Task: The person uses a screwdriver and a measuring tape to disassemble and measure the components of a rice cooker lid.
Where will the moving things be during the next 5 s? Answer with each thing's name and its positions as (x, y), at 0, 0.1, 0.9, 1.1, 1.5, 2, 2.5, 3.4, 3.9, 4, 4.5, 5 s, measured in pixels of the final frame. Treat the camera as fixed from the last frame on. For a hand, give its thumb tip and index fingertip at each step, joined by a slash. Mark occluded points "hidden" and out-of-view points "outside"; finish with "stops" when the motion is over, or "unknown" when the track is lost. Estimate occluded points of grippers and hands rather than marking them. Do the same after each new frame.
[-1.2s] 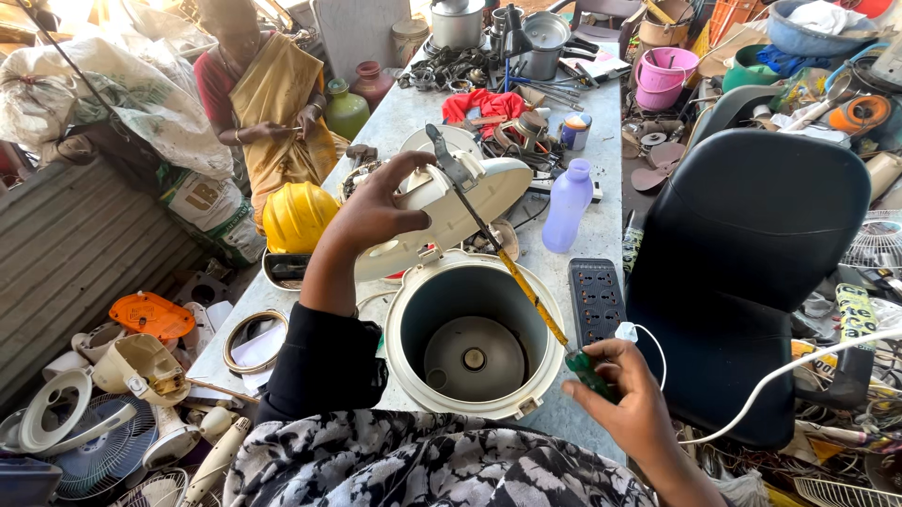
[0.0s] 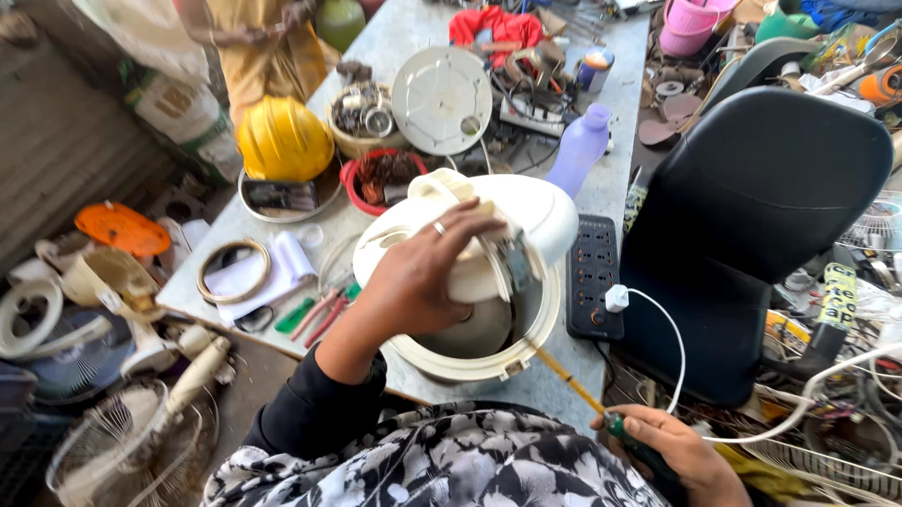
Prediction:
white rice cooker lid: (468, 242) (467, 247) (459, 272) (459, 270) (459, 270) (451, 247) (445, 127) (428, 107) (447, 145) (463, 175) (468, 276) (469, 275)
long screwdriver with yellow shaft and green handle: (578, 390) (563, 392) (557, 345) (548, 343) (531, 338) (510, 332) (494, 320) (550, 153) (602, 218) (691, 188) (589, 301) (580, 316)
left hand: (462, 307)/(495, 226) (482, 323)/(504, 248) (479, 362)/(522, 317) (479, 359)/(519, 311) (477, 365)/(516, 316) (470, 322)/(498, 242) (395, 130)/(412, 69) (356, 82)/(358, 56) (380, 165)/(385, 118) (396, 223)/(406, 179) (450, 370)/(474, 317) (512, 388)/(519, 339)
right hand: (625, 418)/(601, 422) (621, 425)/(601, 418) (572, 350)/(578, 328) (539, 379)/(548, 343) (523, 367)/(529, 349) (559, 338)/(566, 309) (539, 351)/(538, 318) (558, 216)/(571, 161) (595, 264)/(620, 204) (648, 287)/(674, 229) (601, 370)/(598, 336) (607, 390)/(604, 360)

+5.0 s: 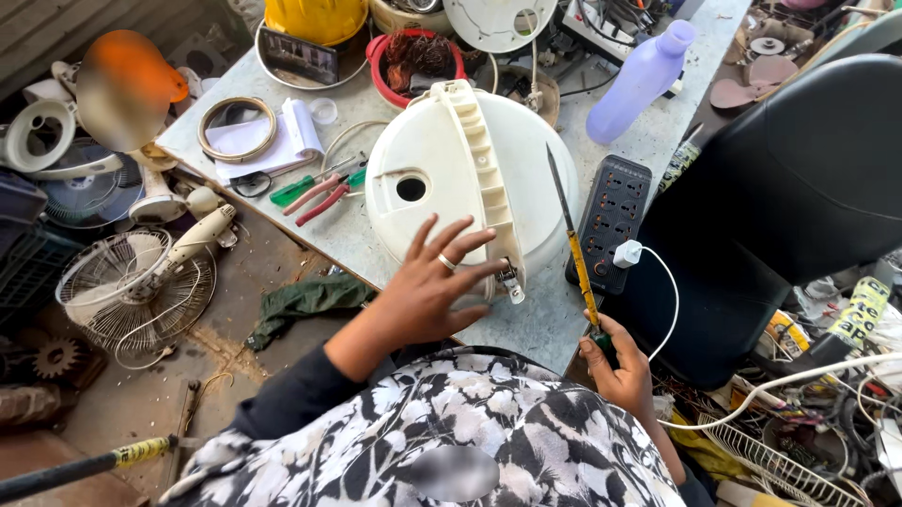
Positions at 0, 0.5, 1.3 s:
white rice cooker lid: (471, 186) (482, 180) (493, 177)
left hand: (484, 315)/(505, 266) (510, 294)/(528, 272) (519, 267)/(506, 222)
right hand: (582, 344)/(589, 315) (589, 353)/(591, 322) (603, 352)/(603, 325)

